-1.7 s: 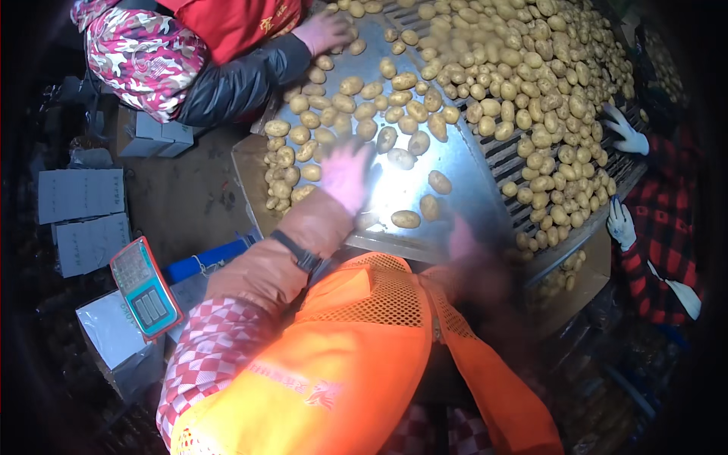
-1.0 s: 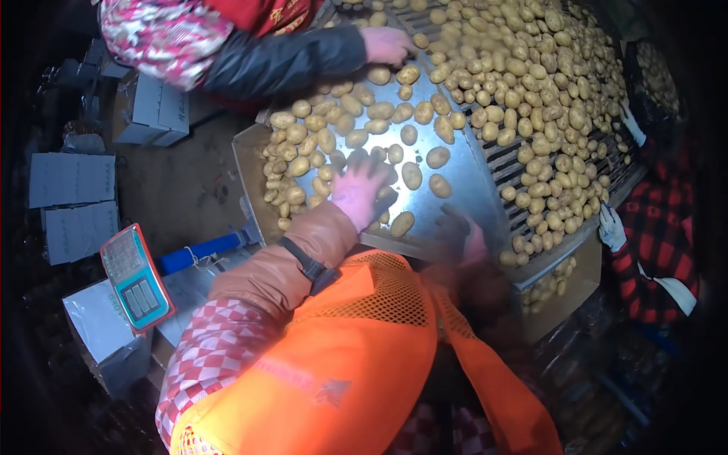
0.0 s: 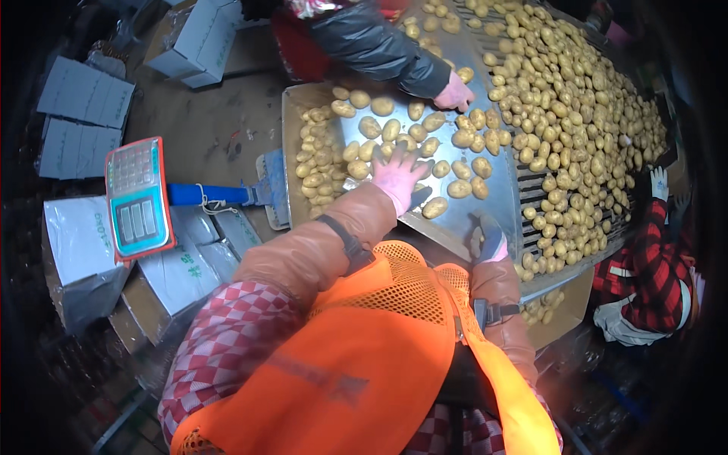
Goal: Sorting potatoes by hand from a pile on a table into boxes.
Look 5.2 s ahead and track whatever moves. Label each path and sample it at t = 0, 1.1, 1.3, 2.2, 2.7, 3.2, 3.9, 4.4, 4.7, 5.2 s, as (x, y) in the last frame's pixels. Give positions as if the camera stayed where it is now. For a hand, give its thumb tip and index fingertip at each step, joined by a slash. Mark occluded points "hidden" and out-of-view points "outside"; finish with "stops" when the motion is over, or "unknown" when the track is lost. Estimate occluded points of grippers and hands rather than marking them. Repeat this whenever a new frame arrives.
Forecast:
plastic-lined cardboard box of potatoes: (315, 154) (315, 154) (315, 154) (315, 154) (326, 164) (314, 157) (320, 161) (317, 168) (315, 169) (306, 168)
left hand: (426, 188)/(429, 163) (314, 211)/(316, 202) (271, 273)/(265, 262) (261, 201)/(264, 185) (322, 144)/(314, 127) (309, 177)/(293, 156) (284, 177)/(280, 178) (296, 184)/(288, 188) (282, 185)/(278, 190) (271, 195)/(262, 184)
right hand: (484, 216)/(472, 214) (461, 218)/(443, 223) (457, 216)/(441, 221) (462, 245)/(457, 238) (461, 340)/(455, 340) (444, 310)/(440, 302) (372, 211)/(383, 207) (367, 218)/(368, 209) (361, 207)/(365, 198) (353, 195)/(359, 184)

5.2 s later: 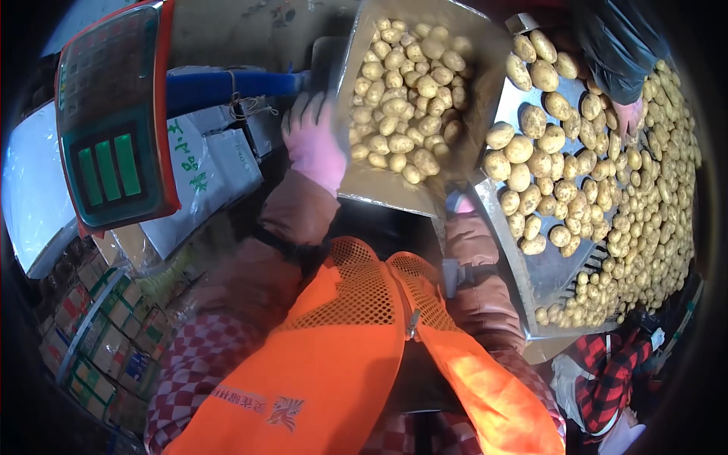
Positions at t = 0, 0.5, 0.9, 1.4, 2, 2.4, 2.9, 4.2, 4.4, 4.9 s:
plastic-lined cardboard box of potatoes: (412, 105) (409, 100) (408, 102) (408, 102) (380, 91) (388, 92) (416, 100) (401, 89) (401, 98) (397, 97)
left hand: (345, 119)/(337, 99) (421, 163)/(424, 153) (387, 167)/(388, 140) (334, 117)/(319, 109) (310, 113)/(297, 114) (321, 114)/(307, 113) (355, 126)/(340, 129) (389, 140)/(405, 134) (412, 60)/(434, 46) (371, 138)/(386, 127)
right hand: (437, 148)/(448, 135) (431, 156)/(446, 142) (444, 192)/(452, 180) (449, 191)/(459, 180) (417, 175)/(423, 171) (431, 173)/(437, 169) (439, 169)/(450, 163) (433, 168)/(445, 163) stops

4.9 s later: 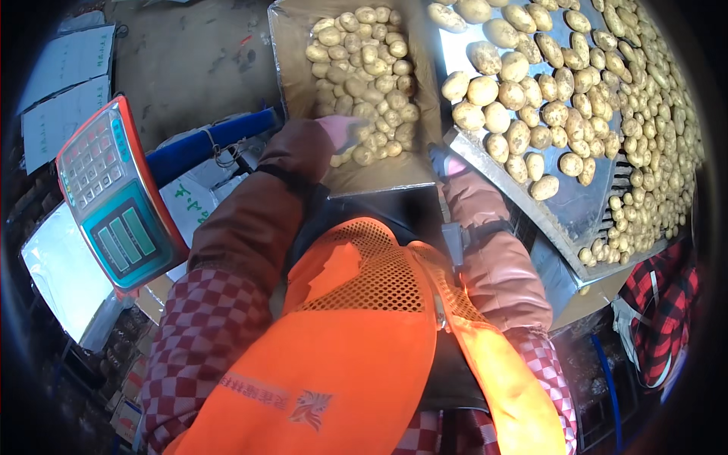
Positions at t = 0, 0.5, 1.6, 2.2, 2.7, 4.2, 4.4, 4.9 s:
pair of large oblong potatoes: hidden hidden hidden (444, 207) (491, 206) (565, 197) (571, 201) (581, 266)
left hand: (356, 140)/(367, 124) (368, 133)/(376, 110) (387, 145)/(388, 140) (387, 127)/(389, 113) (384, 144)/(393, 119) (534, 143)/(548, 121) (526, 141)/(542, 120) (516, 133)/(530, 109)
right hand: (423, 143)/(435, 134) (422, 141)/(435, 132) (438, 200)/(434, 183) (445, 189)/(434, 168) (521, 185)/(481, 160) (582, 182)/(567, 170) (596, 196)/(576, 173) (588, 261)/(592, 241)

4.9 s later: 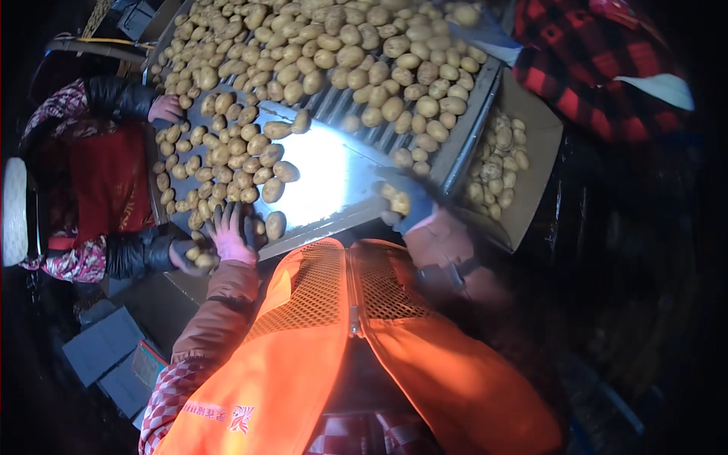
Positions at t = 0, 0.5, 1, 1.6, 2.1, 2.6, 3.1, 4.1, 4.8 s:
left hand: (247, 222)/(237, 203) (245, 219)/(236, 203) (255, 227)/(236, 202) (318, 205)/(311, 168) (229, 231)/(212, 226) (228, 226)/(220, 218) (225, 226)/(215, 218) (235, 151)/(226, 144) (294, 118)/(290, 110)
right hand: (386, 191)/(379, 172) (534, 156)/(528, 152) (451, 198)/(449, 197) (342, 113)/(335, 114) (344, 139)/(333, 127) (275, 139)/(268, 140) (296, 126)/(297, 136) (401, 128)/(394, 124) (383, 168)/(390, 129)

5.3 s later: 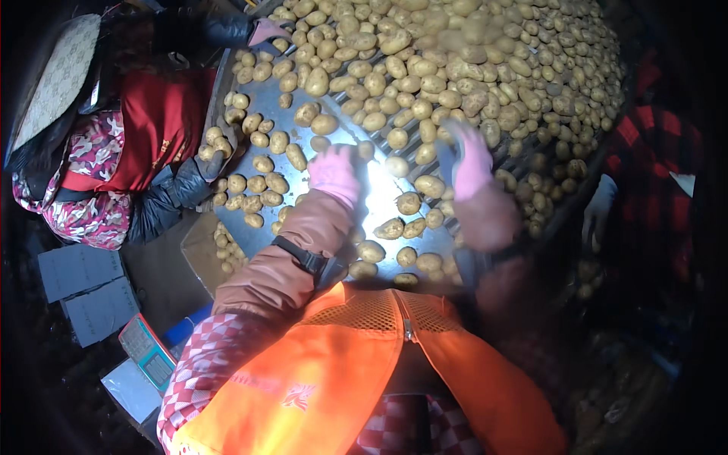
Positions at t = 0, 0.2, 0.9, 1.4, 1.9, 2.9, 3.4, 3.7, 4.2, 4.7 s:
handful of small potatoes: hidden hidden hidden (415, 178) (448, 195) (489, 255) (500, 260) (401, 254) (381, 254) (239, 267)
left hand: (358, 166)/(352, 150) (348, 139)/(348, 125) (381, 134)/(387, 120) (420, 141)/(420, 127) (415, 127)/(397, 106) (453, 195)/(467, 174) (432, 192)/(433, 183) (410, 227)/(430, 231) (383, 228)/(408, 223) (215, 255)/(234, 243)
right hand: (444, 142)/(444, 121) (431, 127)/(438, 105) (433, 204)/(424, 182) (440, 169)/(434, 149) (473, 169)/(439, 168) (511, 251)/(495, 227) (509, 251)/(503, 233) (445, 231)/(439, 217) (449, 199)/(442, 192) (440, 136)/(441, 111)

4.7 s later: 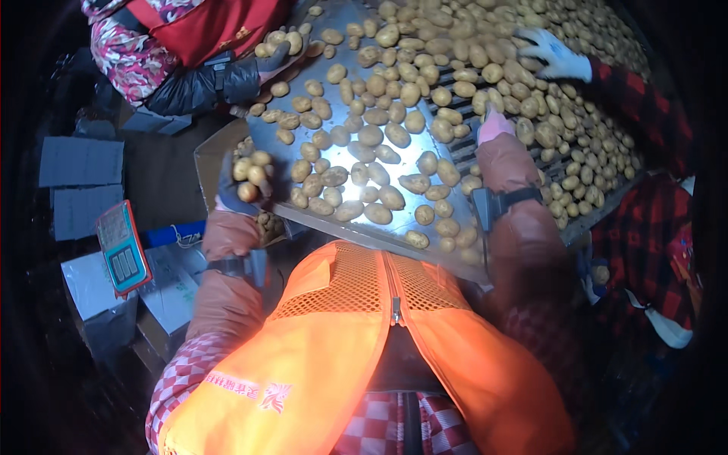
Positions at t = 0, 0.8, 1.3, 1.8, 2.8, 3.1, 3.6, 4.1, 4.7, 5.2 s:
couple of small yellow potatoes: hidden (472, 203) (455, 196) (485, 208) hidden hidden hidden hidden hidden hidden
left hand: (233, 153)/(257, 149) (423, 128)/(429, 117) (426, 129)/(426, 104) (439, 107)/(451, 96) (282, 150)/(276, 138) (424, 163)/(433, 139) (427, 220)/(457, 207) (275, 155)/(266, 127) (362, 200)/(365, 187) (374, 179)/(372, 168)
right hand: (483, 122)/(488, 102) (477, 187)/(463, 179) (463, 185)/(452, 170) (491, 199)/(487, 178) (504, 234)/(518, 209) (514, 205)/(527, 186) (512, 246)/(522, 234) (469, 257)/(469, 240) (477, 221)/(469, 211) (430, 240)/(429, 228)

